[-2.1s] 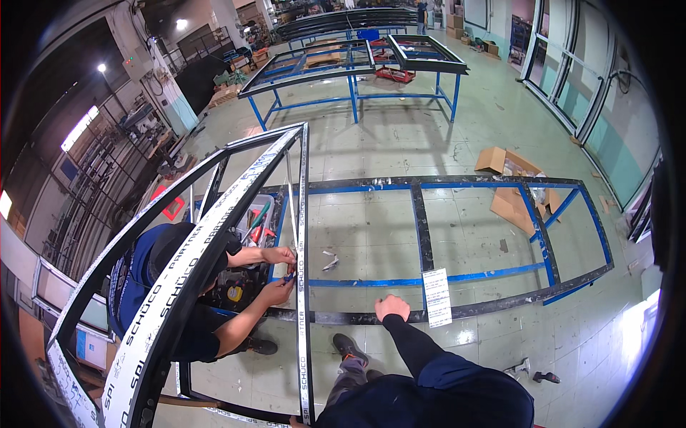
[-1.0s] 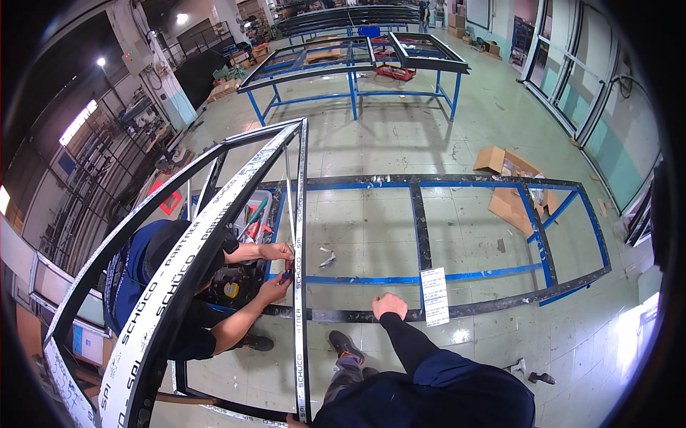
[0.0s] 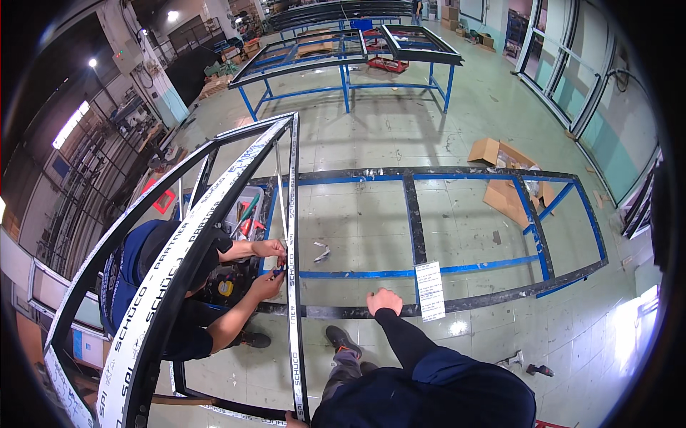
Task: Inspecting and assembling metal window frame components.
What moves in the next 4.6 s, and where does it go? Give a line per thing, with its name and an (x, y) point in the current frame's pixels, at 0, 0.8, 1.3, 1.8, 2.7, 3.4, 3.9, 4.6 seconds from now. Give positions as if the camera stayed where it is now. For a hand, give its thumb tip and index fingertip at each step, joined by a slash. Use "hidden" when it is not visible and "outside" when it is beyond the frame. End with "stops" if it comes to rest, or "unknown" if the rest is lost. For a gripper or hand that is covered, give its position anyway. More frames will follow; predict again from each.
black metal window frame with white tape: (195, 238) (184, 244) (181, 247) (191, 234) (187, 244) (196, 307) (216, 310) (232, 325)
left hand: (291, 412)/(289, 408) (298, 412)/(299, 410) (291, 415)/(298, 415) (280, 375)/(280, 376) (276, 359)/(277, 353) (299, 418)/(302, 418) (158, 406)/(163, 403) (120, 374)/(130, 370)

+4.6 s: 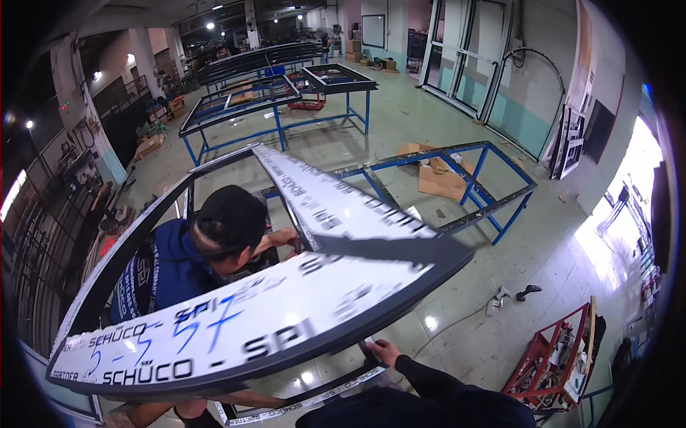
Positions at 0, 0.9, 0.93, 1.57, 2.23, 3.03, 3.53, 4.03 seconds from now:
black metal window frame with white tape: (273, 305) (256, 263) (257, 264) (258, 219) (265, 270) (256, 272) (259, 278) (261, 270)
wooden prop stick: (198, 400) (199, 386) (199, 387) (240, 398) (193, 391) (194, 390) stops
left hand: (177, 381)/(188, 373) (192, 394)/(203, 374) (191, 395)/(203, 374) (188, 401)/(206, 370) (188, 401)/(197, 364) (188, 400)/(202, 366) stops

